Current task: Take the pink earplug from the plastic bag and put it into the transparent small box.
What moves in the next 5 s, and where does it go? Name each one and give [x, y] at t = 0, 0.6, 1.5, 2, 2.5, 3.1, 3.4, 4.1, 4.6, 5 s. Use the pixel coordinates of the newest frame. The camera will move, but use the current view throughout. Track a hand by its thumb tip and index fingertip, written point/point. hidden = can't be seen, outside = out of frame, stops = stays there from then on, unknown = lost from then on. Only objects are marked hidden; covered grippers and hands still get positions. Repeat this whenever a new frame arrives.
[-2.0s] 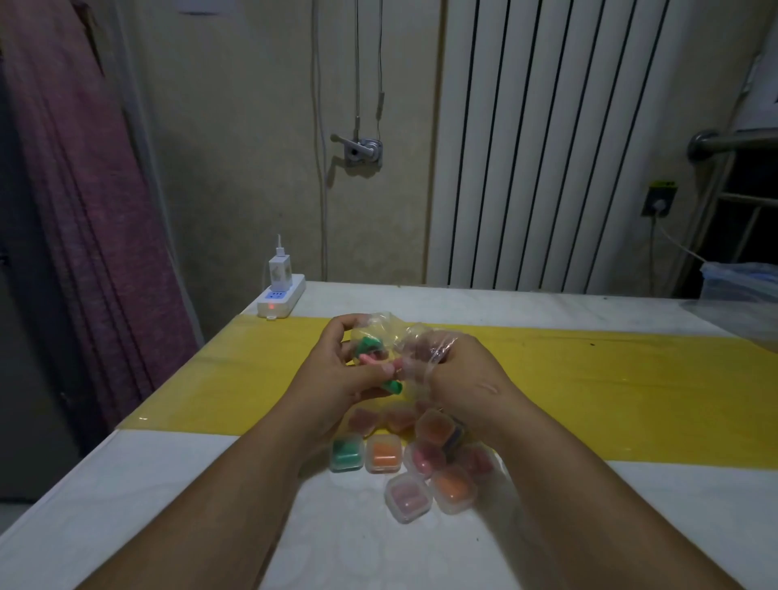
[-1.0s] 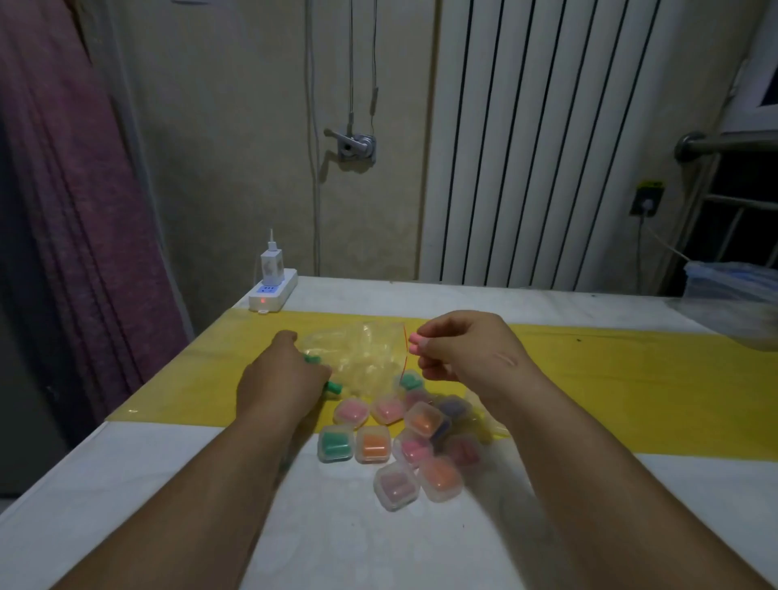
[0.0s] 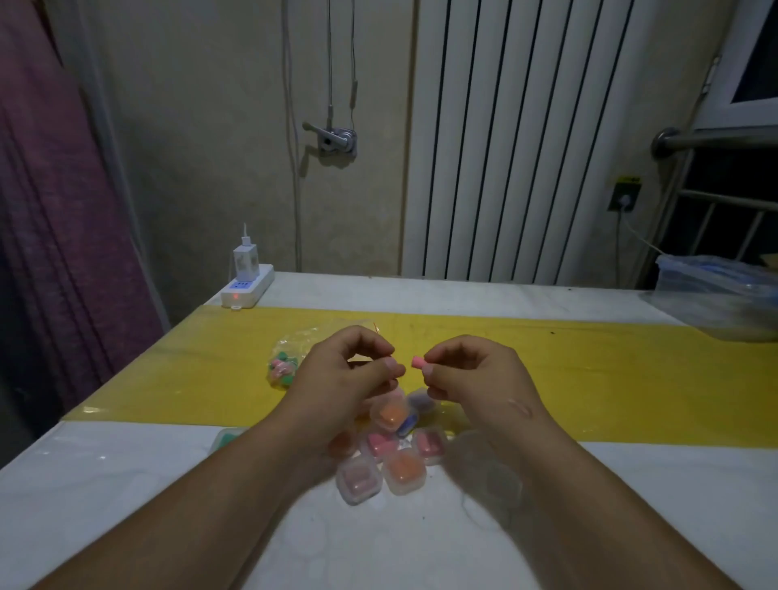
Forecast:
pair of pink earplugs: [421, 364] [410, 376] [430, 361] [463, 350] [461, 350] [428, 370] [411, 388] [416, 387] stops
small transparent box: [501, 485] [501, 485] [501, 485] [501, 485] [491, 483] [400, 361] [397, 358] [399, 369] [402, 360] [401, 356]
left hand: [395, 364]/[389, 357] [397, 361]/[399, 354] [408, 370]/[408, 371] [497, 460]/[493, 434] [486, 482]/[488, 445] [389, 359]/[400, 334] [383, 346]/[398, 336] [403, 388]/[409, 343] [400, 388]/[404, 330] [406, 377]/[402, 334]
right hand: [415, 365]/[425, 363] [416, 384]/[420, 371] [427, 356]/[430, 357] [460, 345]/[464, 347] [458, 344]/[462, 348] [444, 372]/[426, 368] [415, 365]/[406, 376] [419, 365]/[410, 378] [435, 342]/[412, 375] [419, 358]/[409, 381]

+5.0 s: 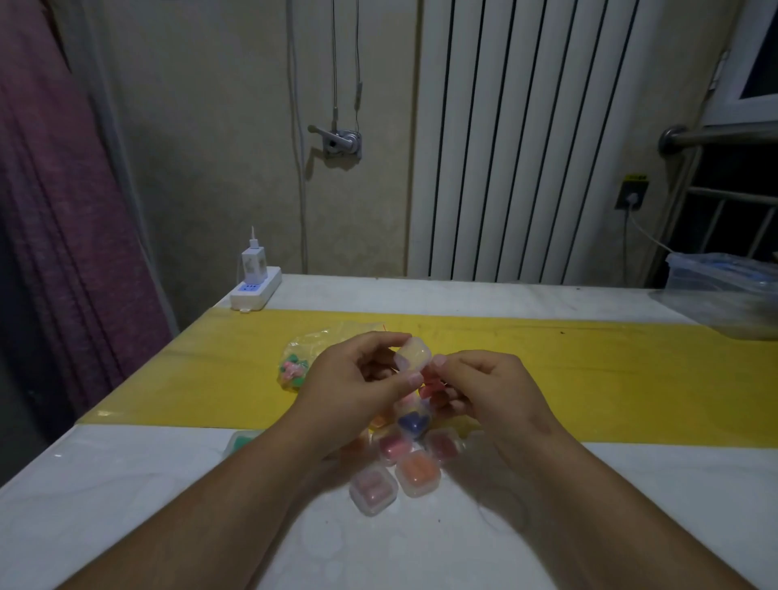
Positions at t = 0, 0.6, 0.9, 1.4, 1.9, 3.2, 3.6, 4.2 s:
pair of pink earplugs: [432, 387] [430, 399] [429, 385] [429, 398] [433, 399] [432, 352] [424, 363] [414, 370]
small transparent box: [413, 358] [415, 371] [401, 368] [413, 369] [419, 370] [398, 372] stops
left hand: [418, 379]/[414, 335] [423, 377]/[430, 346] [417, 381]/[404, 352] [415, 371]/[413, 360] [423, 372]/[420, 363] [413, 392]/[412, 355] stops
right hand: [431, 359]/[421, 383] [426, 376]/[419, 391] [432, 380]/[419, 390] [418, 364]/[416, 390] [420, 365]/[419, 387] [440, 354]/[438, 348] [436, 360]/[428, 356] [420, 363]/[413, 359]

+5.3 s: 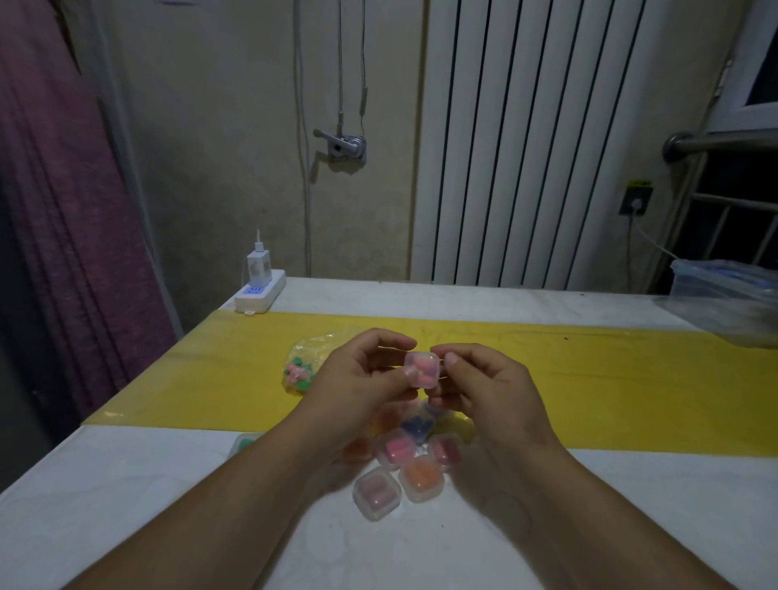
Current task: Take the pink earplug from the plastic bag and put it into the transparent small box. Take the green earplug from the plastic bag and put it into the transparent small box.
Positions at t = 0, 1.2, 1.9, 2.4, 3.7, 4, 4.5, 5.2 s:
clear plastic zip bag of earplugs: [320, 354] [320, 354] [335, 358] [361, 324] [403, 363] stops
pair of pink earplugs: [422, 370] [466, 484] [458, 485] stops
small transparent box: [422, 370] [466, 482] [458, 485] stops
left hand: [421, 374]/[417, 346] [376, 356]/[389, 352] [287, 351]/[294, 315] [330, 331]/[322, 333] [387, 382]/[387, 346] [386, 382]/[386, 347] [387, 383]/[386, 348] [382, 392]/[390, 348]
right hand: [438, 358]/[428, 358] [456, 465]/[453, 457] [377, 365]/[394, 323] [419, 337]/[399, 337] [405, 381]/[402, 394] [395, 397]/[398, 393] [396, 374]/[396, 376] [411, 364]/[412, 391]

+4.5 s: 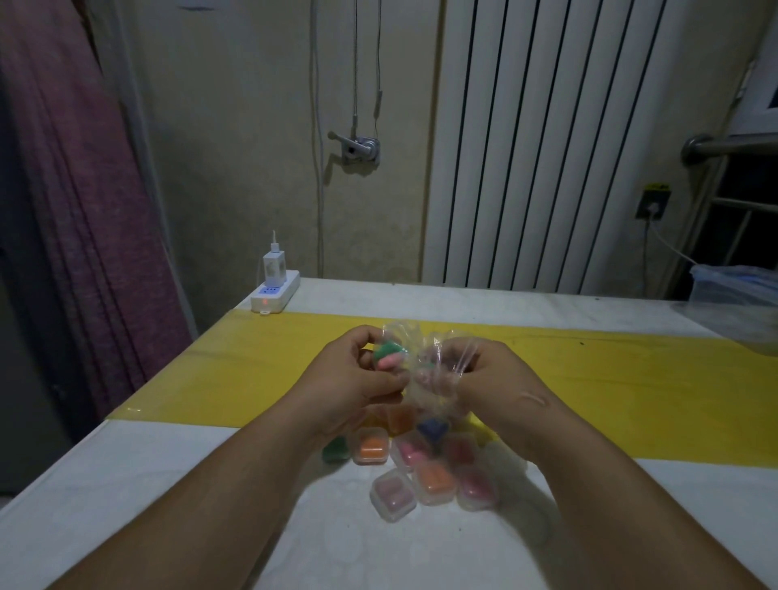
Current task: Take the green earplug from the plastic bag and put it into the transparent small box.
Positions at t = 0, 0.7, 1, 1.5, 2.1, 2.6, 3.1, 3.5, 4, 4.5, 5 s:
clear plastic zip bag of earplugs: [423, 362] [423, 367] [422, 368] [410, 356] [371, 356] [354, 352] stops
pair of green earplugs: hidden [415, 379] [421, 379] [436, 367] [456, 369] [444, 361] [439, 364] [438, 364] [445, 379] [488, 370] [490, 369]
left hand: [404, 385]/[403, 350] [399, 394]/[407, 350] [403, 395]/[410, 351] [375, 371]/[383, 348] [337, 373]/[323, 362] [432, 375]/[425, 364] [411, 370]/[418, 361] [422, 383]/[424, 363] [432, 388]/[430, 370] [470, 396]/[468, 391] [504, 470]/[491, 451]
right hand: [413, 376]/[414, 378] [428, 366]/[430, 394] [432, 385]/[418, 391] [425, 374]/[424, 382] [448, 363]/[453, 376] [439, 367]/[438, 359] [447, 361]/[451, 350] [453, 360]/[456, 352] [453, 378]/[454, 378] [493, 377]/[499, 368] [495, 373]/[502, 366]

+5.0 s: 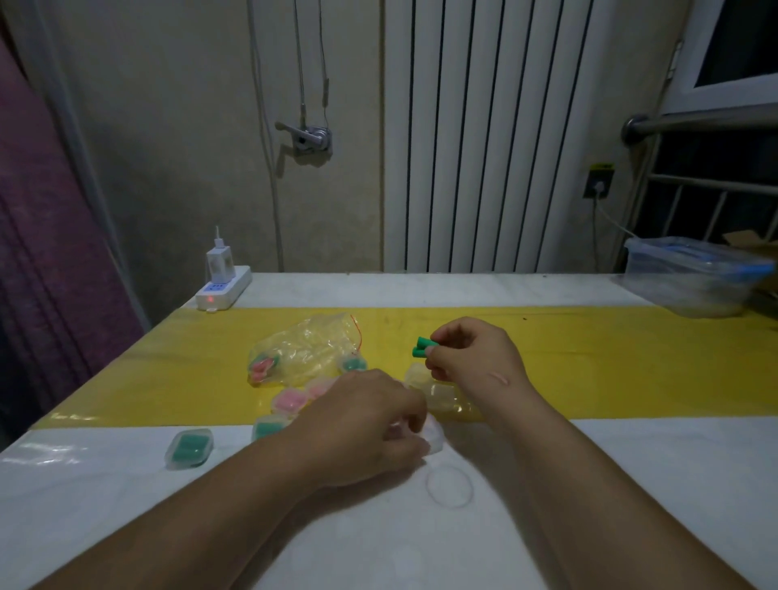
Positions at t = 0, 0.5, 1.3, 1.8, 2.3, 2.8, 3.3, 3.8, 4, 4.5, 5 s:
pair of green earplugs: [423, 348] [420, 345] [380, 373] [378, 382] [371, 382] [371, 388] [372, 390] [374, 387] [372, 389] [394, 342] [360, 356]
small transparent box: [425, 435] [420, 430] [361, 355] [367, 366] [367, 359] [365, 363] [360, 359] [365, 361] [359, 351] [350, 360] [350, 358]
left hand: [430, 441]/[420, 424] [431, 434]/[441, 406] [362, 371]/[368, 340] [369, 395]/[362, 354] [366, 378]/[359, 349] [370, 371]/[360, 360] [377, 376]/[360, 351] [372, 360]/[363, 351] [343, 332]/[356, 313] [362, 375]/[367, 339] [369, 377]/[367, 339]
right hand: [429, 351]/[433, 343] [429, 350]/[433, 343] [401, 367]/[383, 367] [376, 360]/[370, 383] [374, 364]/[370, 380] [373, 374]/[368, 388] [374, 361]/[369, 387] [372, 370]/[368, 385] [373, 376]/[368, 387] [410, 349]/[402, 337] [377, 354]/[370, 349]

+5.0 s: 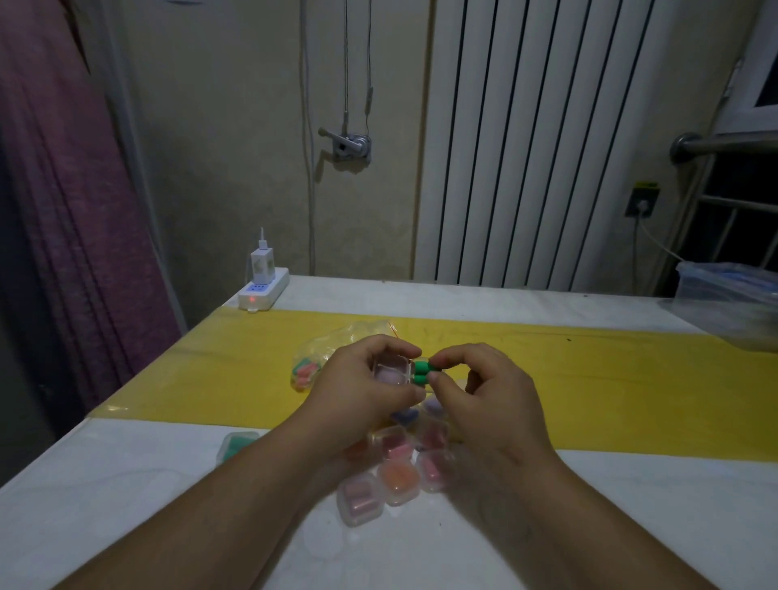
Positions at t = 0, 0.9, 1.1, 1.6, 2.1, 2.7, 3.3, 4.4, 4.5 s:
clear plastic zip bag of earplugs: [338, 346] [338, 346] [338, 346] [338, 346] [338, 346] [378, 345] [444, 335] [445, 362] [440, 369]
pair of green earplugs: [421, 372] [435, 372] [430, 370] [449, 369] [469, 436] [463, 453] stops
small transparent box: [406, 372] [423, 366] [430, 370] [449, 369] [469, 436] [463, 453] stops
left hand: [421, 392]/[421, 353] [408, 353]/[412, 342] [414, 373]/[430, 353] [402, 365]/[409, 337] [341, 363]/[369, 329] [351, 345]/[359, 331] [356, 323]/[372, 327] [398, 372]/[396, 325] [397, 373]/[397, 322]
right hand: [431, 369]/[426, 365] [442, 365]/[450, 359] [442, 359]/[442, 359] [451, 358]/[453, 362] [460, 421]/[471, 420] [409, 380]/[424, 336] [461, 341]/[467, 360] [468, 361]/[456, 360] [462, 356]/[445, 363]

